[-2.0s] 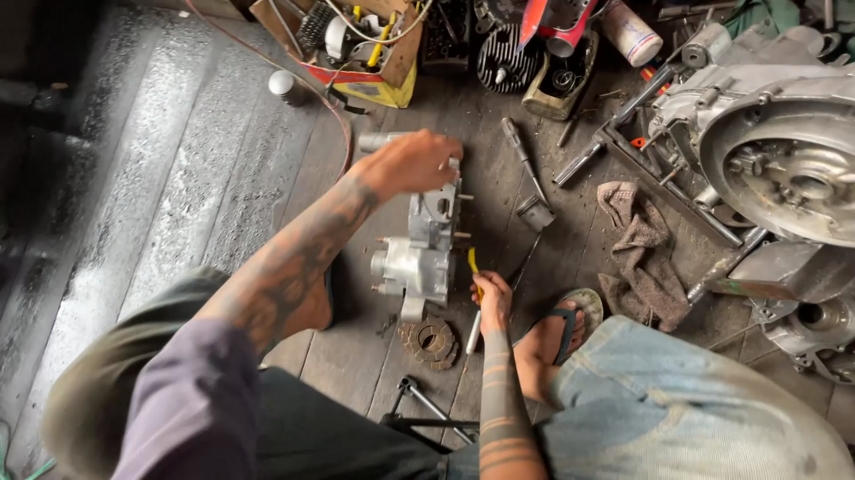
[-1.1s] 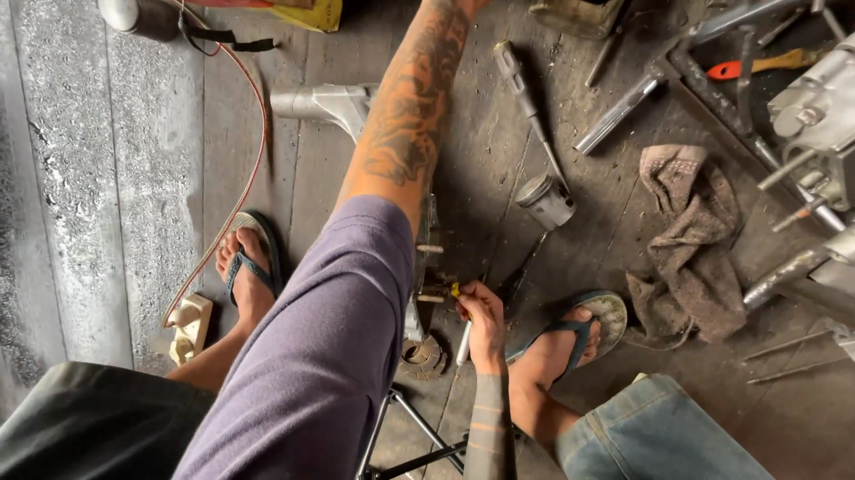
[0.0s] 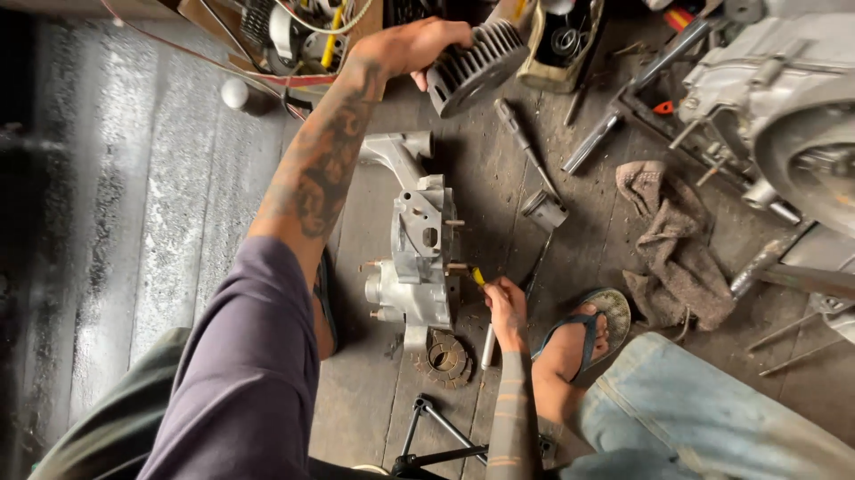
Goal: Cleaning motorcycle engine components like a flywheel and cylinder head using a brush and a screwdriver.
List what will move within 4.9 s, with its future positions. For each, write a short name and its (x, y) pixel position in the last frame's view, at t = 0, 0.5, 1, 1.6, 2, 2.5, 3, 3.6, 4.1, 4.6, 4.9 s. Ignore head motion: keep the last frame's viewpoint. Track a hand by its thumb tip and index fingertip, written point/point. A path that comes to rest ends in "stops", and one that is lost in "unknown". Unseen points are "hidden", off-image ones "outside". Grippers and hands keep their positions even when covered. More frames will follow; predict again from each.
finned metal cylinder head: (477, 67) (453, 233) (440, 278) (476, 283) (508, 300) (512, 291) (516, 289) (510, 286) (518, 288) (500, 277) (502, 279)
yellow-handled brush: (484, 284) (558, 248) (542, 258) (545, 229) (595, 210) (641, 218) (586, 247) (557, 269) (620, 237) (538, 283) (558, 274)
left hand: (462, 38)/(461, 60) (407, 203)/(413, 225) (406, 247)/(402, 267) (447, 245)/(455, 264) (473, 261)/(481, 284) (467, 259)/(476, 278) (477, 261)/(491, 278) (463, 244)/(501, 259) (455, 231)/(524, 243) (441, 224)/(510, 232) (443, 225)/(510, 234)
right hand: (491, 287)/(487, 292) (559, 249)/(547, 238) (508, 254)/(516, 264) (511, 224)/(526, 232) (553, 211)/(568, 219) (586, 211)/(597, 220) (543, 235)/(554, 246) (518, 257)/(527, 266) (560, 231)/(568, 241) (501, 275)/(512, 284) (515, 269)/(526, 274)

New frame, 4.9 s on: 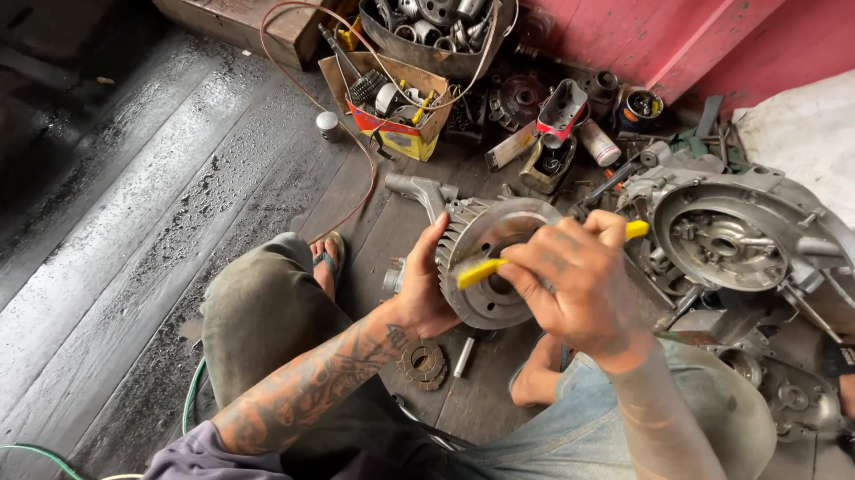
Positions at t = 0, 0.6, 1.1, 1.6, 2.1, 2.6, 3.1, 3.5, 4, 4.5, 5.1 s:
finned metal cylinder head: (496, 261) (490, 257) (477, 266) (473, 254) (471, 242) (464, 223) (460, 214) (454, 209) (457, 211) (465, 216) (477, 236)
yellow-handled brush: (549, 253) (586, 221) (539, 242) (591, 214) (554, 235) (543, 253) (569, 228) (570, 245) (545, 277) (606, 228) (622, 212)
left hand: (437, 215)/(497, 227) (431, 214)/(489, 225) (425, 218)/(480, 228) (411, 212)/(467, 218) (404, 206)/(460, 208) (391, 196)/(443, 191) (381, 190)/(434, 186) (377, 186)/(432, 182) (378, 188)/(433, 183) (389, 193)/(445, 187) (408, 205)/(468, 204)
right hand: (510, 249)/(519, 255) (535, 226)/(540, 232) (510, 245)/(513, 251) (534, 223)/(539, 229) (513, 236)/(527, 244) (511, 241)/(516, 252) (539, 220)/(541, 230) (532, 238)/(532, 251) (521, 261)/(518, 271) (552, 249)/(553, 248) (569, 232)/(573, 235)

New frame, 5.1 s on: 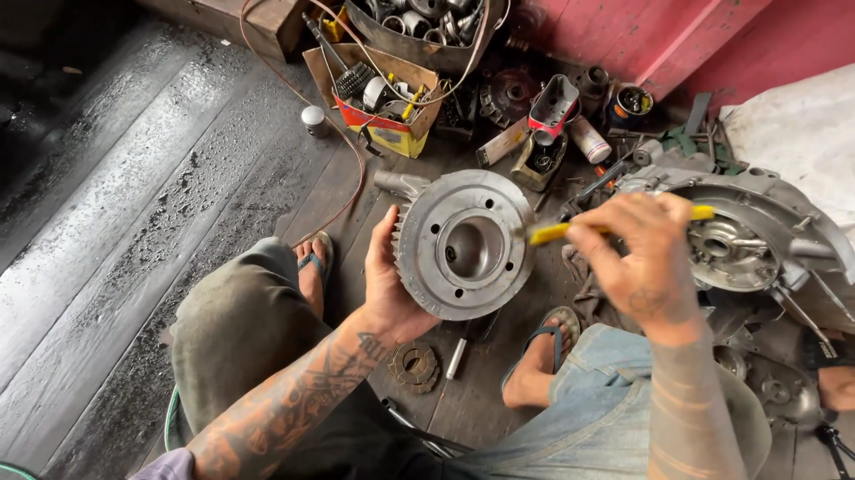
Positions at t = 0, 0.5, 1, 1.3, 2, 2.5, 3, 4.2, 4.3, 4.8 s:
finned metal cylinder head: (465, 245) (459, 246) (454, 244) (457, 248) (461, 248) (466, 255) (493, 293) (498, 297) (495, 295) (490, 292)
yellow-handled brush: (615, 224) (559, 260) (554, 264) (536, 289) (553, 281) (611, 230) (575, 249) (588, 265) (556, 284) (569, 268)
left hand: (393, 213)/(455, 212) (386, 207)/(447, 211) (383, 210)/(438, 213) (384, 212)/(437, 217) (387, 214)/(448, 212) (396, 219)/(461, 218) (440, 241)/(493, 254) (442, 247)/(495, 260) (439, 245)/(500, 264) (438, 239)/(487, 260)
right hand: (560, 244)/(564, 247) (511, 279)/(520, 282) (512, 274)/(521, 281) (498, 297)/(506, 298) (508, 292)/(515, 292) (562, 230)/(568, 231) (537, 232)/(545, 236) (545, 247)/(547, 247) (518, 270)/(517, 270) (525, 251)/(529, 265)

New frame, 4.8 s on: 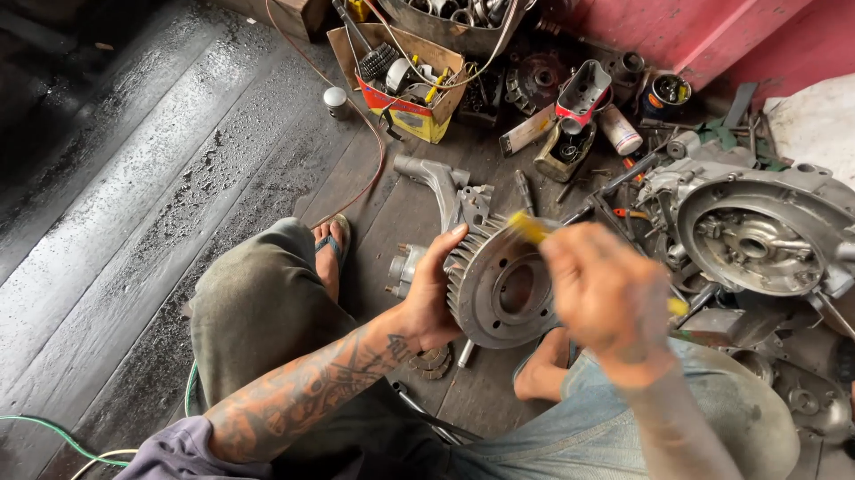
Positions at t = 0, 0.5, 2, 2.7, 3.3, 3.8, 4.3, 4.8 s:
finned metal cylinder head: (508, 283) (510, 275) (515, 265) (509, 256) (534, 285) (537, 295) stops
yellow-handled brush: (594, 263) (549, 290) (718, 200) (693, 197) (613, 237) (608, 244) stops
left hand: (456, 226)/(506, 249) (445, 223)/(490, 240) (446, 218)/(507, 229) (423, 199)/(506, 221) (460, 220)/(532, 256) (480, 230)/(531, 267) (479, 232)/(531, 274) (481, 236)/(531, 277)
right hand: (548, 243)/(551, 257) (515, 280)/(515, 273) (709, 210)/(697, 182) (678, 218)/(667, 189) (619, 214)/(625, 226) (608, 216)/(617, 230) (606, 217)/(614, 223) (600, 224)/(607, 234)

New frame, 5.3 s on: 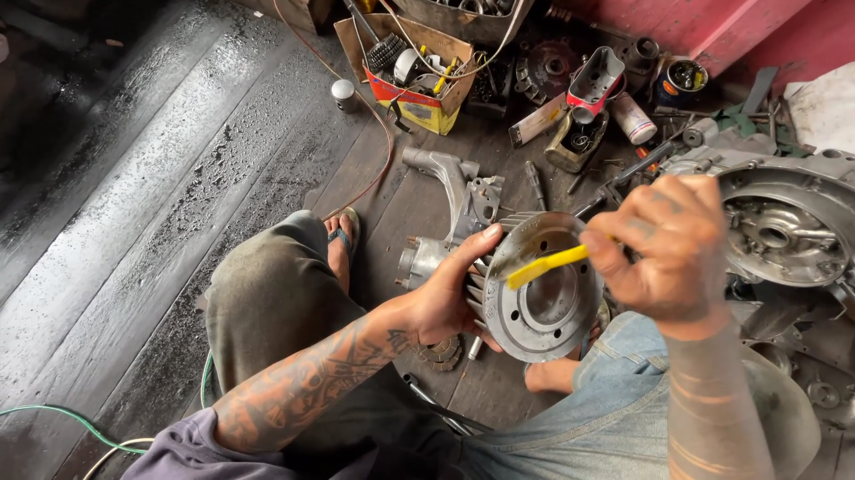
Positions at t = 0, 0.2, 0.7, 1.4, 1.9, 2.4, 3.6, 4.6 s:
yellow-handled brush: (589, 251) (623, 221) (580, 252) (598, 235) (596, 234) (627, 212) (616, 236) (625, 229)
left hand: (485, 227)/(532, 262) (487, 229)/(537, 273) (484, 228)/(531, 261) (483, 227)/(530, 263) (484, 225)/(533, 266) (485, 229)/(533, 267) (491, 240)/(530, 281) (495, 241)/(531, 286)
right hand: (586, 221)/(599, 230) (614, 205)/(618, 213) (576, 228)/(581, 232) (588, 219)/(592, 202) (589, 213)/(588, 205) (614, 196)/(616, 202) (609, 210)/(615, 220) (624, 204)/(628, 212)

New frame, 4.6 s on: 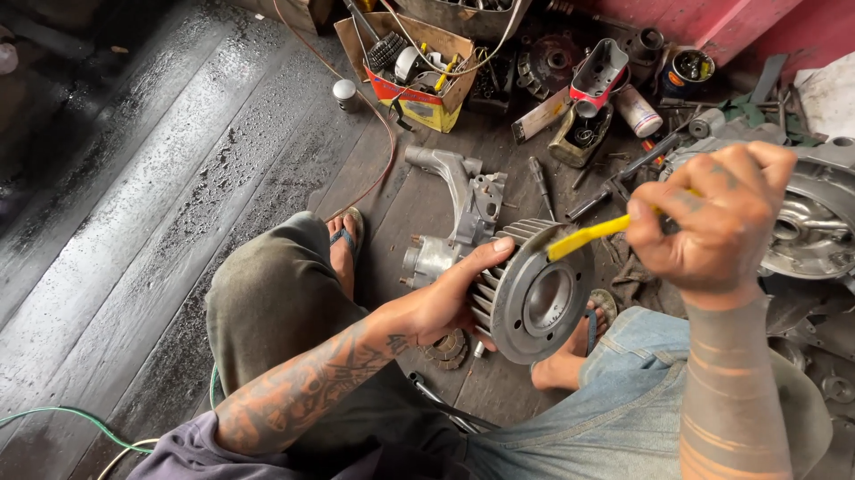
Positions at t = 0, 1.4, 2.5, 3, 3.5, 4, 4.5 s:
finned metal cylinder head: (537, 289) (531, 291) (531, 278) (530, 270) (532, 274) (535, 281) (520, 255)
yellow-handled brush: (629, 221) (565, 280) (579, 258) (581, 255) (582, 259) (634, 220) (596, 250)
left hand: (495, 238)/(535, 282) (494, 241)/(532, 279) (483, 231)/(529, 269) (480, 231)/(528, 252) (482, 240)/(523, 269) (479, 238)/(526, 269) (455, 219)/(507, 239)
right hand: (627, 196)/(633, 204) (568, 249)/(572, 247) (577, 230)/(587, 235) (577, 231)/(585, 238) (583, 232)/(594, 242) (633, 199)/(638, 218) (604, 215)/(617, 223)

